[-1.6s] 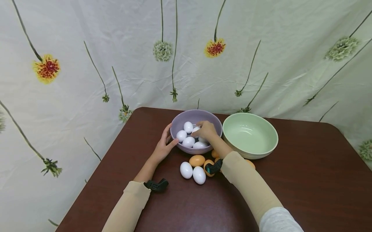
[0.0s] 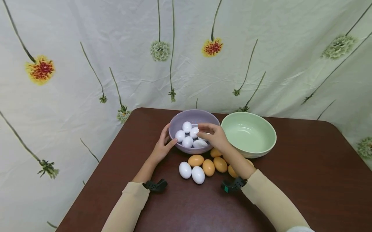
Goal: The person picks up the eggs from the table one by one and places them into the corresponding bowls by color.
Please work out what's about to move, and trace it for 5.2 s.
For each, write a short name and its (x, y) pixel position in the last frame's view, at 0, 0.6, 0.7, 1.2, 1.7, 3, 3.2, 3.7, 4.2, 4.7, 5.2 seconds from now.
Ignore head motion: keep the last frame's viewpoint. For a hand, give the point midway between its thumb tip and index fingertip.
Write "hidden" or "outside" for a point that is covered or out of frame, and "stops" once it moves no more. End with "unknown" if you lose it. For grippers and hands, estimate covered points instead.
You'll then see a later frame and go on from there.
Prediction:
white egg: (198, 175) (198, 175) (198, 175) (198, 175) (198, 175) (199, 177) (198, 177) (198, 177) (197, 172) (197, 163) (197, 150)
right hand: (190, 130) (195, 139) (195, 141) (193, 153) (189, 162) (189, 179) (189, 179) (189, 178) (187, 173) (188, 164) (188, 151)

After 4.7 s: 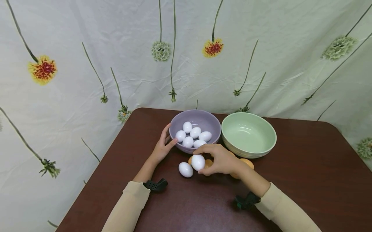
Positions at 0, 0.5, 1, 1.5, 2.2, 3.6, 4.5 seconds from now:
white egg: (198, 162) (197, 150) (197, 138) (197, 131) (196, 132) (197, 136) (196, 136)
right hand: (188, 163) (188, 151) (188, 138) (188, 131) (187, 131) (187, 137) (186, 132)

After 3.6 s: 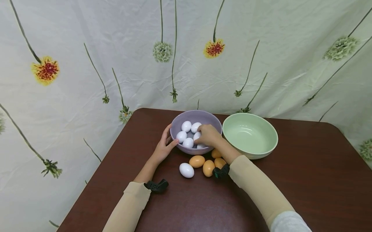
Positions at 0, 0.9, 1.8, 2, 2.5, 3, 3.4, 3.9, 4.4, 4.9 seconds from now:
white egg: (187, 170) (187, 170) (187, 170) (187, 170) (187, 170) (187, 170) (187, 170) (186, 170) (186, 175) (186, 180)
right hand: (188, 137) (187, 132) (184, 136) (182, 139) (179, 147) (177, 156) (177, 162) (176, 165) (175, 172) (174, 179)

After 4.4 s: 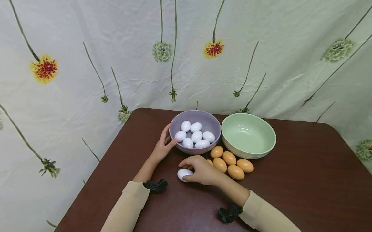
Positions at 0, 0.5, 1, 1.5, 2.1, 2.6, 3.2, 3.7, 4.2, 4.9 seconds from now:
white egg: (185, 175) (185, 180) (185, 180) (185, 174) (187, 159) (187, 146) (190, 133) (192, 132) (191, 134) (192, 135)
right hand: (174, 172) (173, 179) (173, 181) (173, 174) (176, 159) (177, 145) (180, 131) (181, 130) (180, 133) (181, 134)

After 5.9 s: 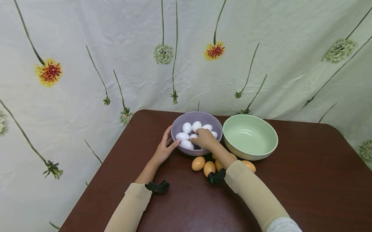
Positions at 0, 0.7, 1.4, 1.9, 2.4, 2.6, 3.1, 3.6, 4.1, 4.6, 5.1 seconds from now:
right hand: (186, 138) (187, 138) (190, 128) (201, 123) (220, 120) (230, 120) (255, 120) (269, 126) (268, 134) stops

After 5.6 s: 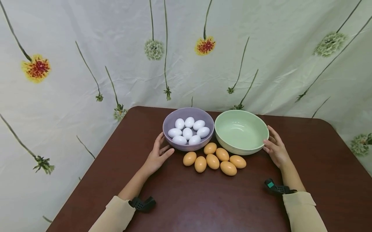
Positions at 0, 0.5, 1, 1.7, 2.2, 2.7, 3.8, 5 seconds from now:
brown egg: (189, 159) (189, 159) (189, 159) (189, 159) (190, 156) (194, 148) (213, 131) (235, 127)
left hand: (161, 140) (174, 156) (184, 159) (184, 158) (185, 156) (188, 149) (207, 131) (230, 126)

